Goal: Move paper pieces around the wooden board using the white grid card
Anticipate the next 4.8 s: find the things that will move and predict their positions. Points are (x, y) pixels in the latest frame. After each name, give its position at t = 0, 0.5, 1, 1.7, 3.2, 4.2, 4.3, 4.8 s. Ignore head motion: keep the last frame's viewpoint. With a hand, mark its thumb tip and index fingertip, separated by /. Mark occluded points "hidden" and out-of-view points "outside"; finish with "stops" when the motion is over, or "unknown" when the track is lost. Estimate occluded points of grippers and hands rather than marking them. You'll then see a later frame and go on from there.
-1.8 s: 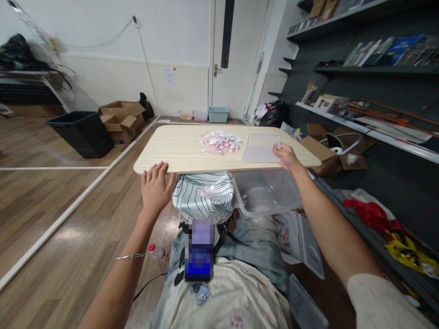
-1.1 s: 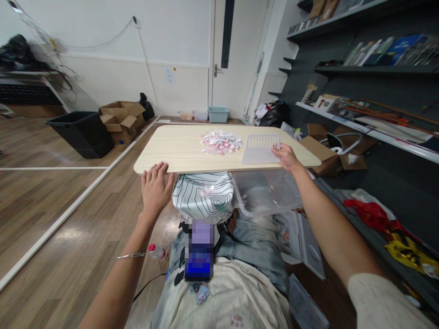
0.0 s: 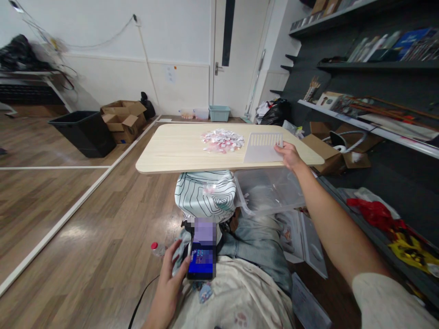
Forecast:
left hand: (186, 252)/(180, 240) (202, 252)/(190, 243) (204, 255)/(190, 243) unknown

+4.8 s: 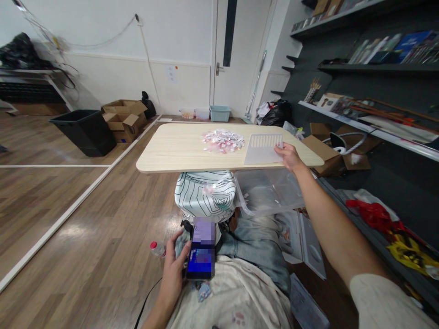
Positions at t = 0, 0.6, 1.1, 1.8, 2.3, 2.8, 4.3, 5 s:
white grid card: (264, 148) (264, 149) (264, 148) (263, 149) (263, 148) (263, 148) (249, 137) (246, 142)
left hand: (185, 239)/(181, 231) (161, 162)/(163, 161) (174, 158)/(172, 158) (176, 151)/(173, 149) (177, 152)/(175, 153) (177, 152)/(176, 153) (177, 162)/(175, 156) (176, 161)/(176, 156)
right hand: (269, 148)/(273, 145) (270, 148)/(274, 145) (270, 148)/(273, 144) (270, 148)/(273, 145) (270, 148)/(273, 145) (269, 148)/(273, 145) (255, 138)/(258, 137) (254, 142)/(257, 140)

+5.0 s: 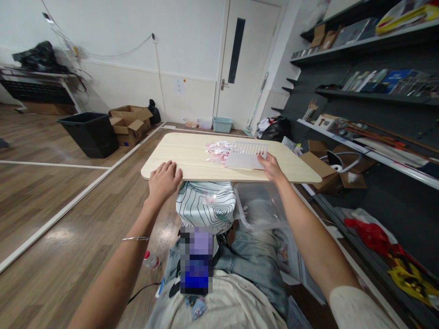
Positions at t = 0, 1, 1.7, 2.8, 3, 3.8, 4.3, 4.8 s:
left hand: (179, 169)/(178, 164) (179, 169)/(177, 164) (178, 169)/(177, 164) (178, 169)/(177, 164) (178, 169)/(178, 164) (178, 169)/(177, 164) (177, 173)/(177, 166) (163, 216)/(162, 212)

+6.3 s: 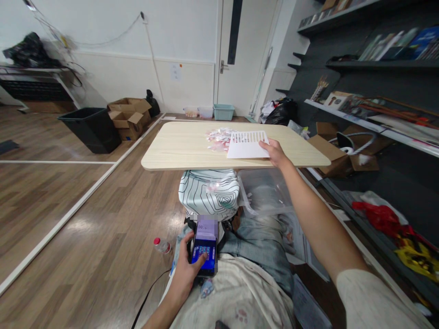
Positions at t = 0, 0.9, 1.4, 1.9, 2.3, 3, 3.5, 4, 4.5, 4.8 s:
left hand: (205, 248)/(193, 233) (199, 243)/(193, 233) (156, 191)/(152, 189) unknown

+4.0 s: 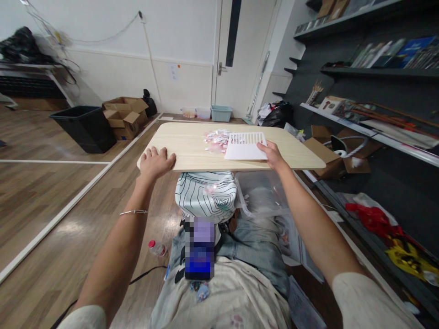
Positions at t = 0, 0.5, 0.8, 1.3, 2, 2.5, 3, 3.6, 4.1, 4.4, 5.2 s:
left hand: (173, 153)/(166, 152) (169, 171)/(163, 160) (170, 173)/(164, 161) (170, 173)/(164, 160) (161, 172)/(167, 163) (164, 173)/(168, 164) (170, 187)/(164, 175) (195, 248)/(188, 238) (195, 249)/(188, 238) (196, 251)/(189, 238) (167, 215)/(159, 208)

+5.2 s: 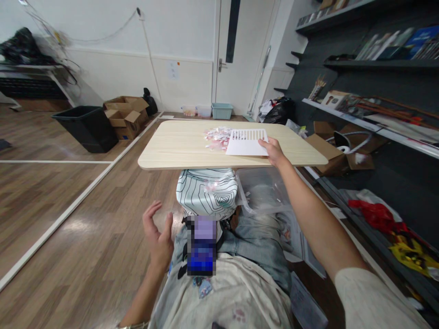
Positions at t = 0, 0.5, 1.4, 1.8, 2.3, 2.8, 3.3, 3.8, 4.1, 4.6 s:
left hand: (168, 212)/(161, 205) (162, 151)/(160, 148) (166, 157)/(166, 151) stops

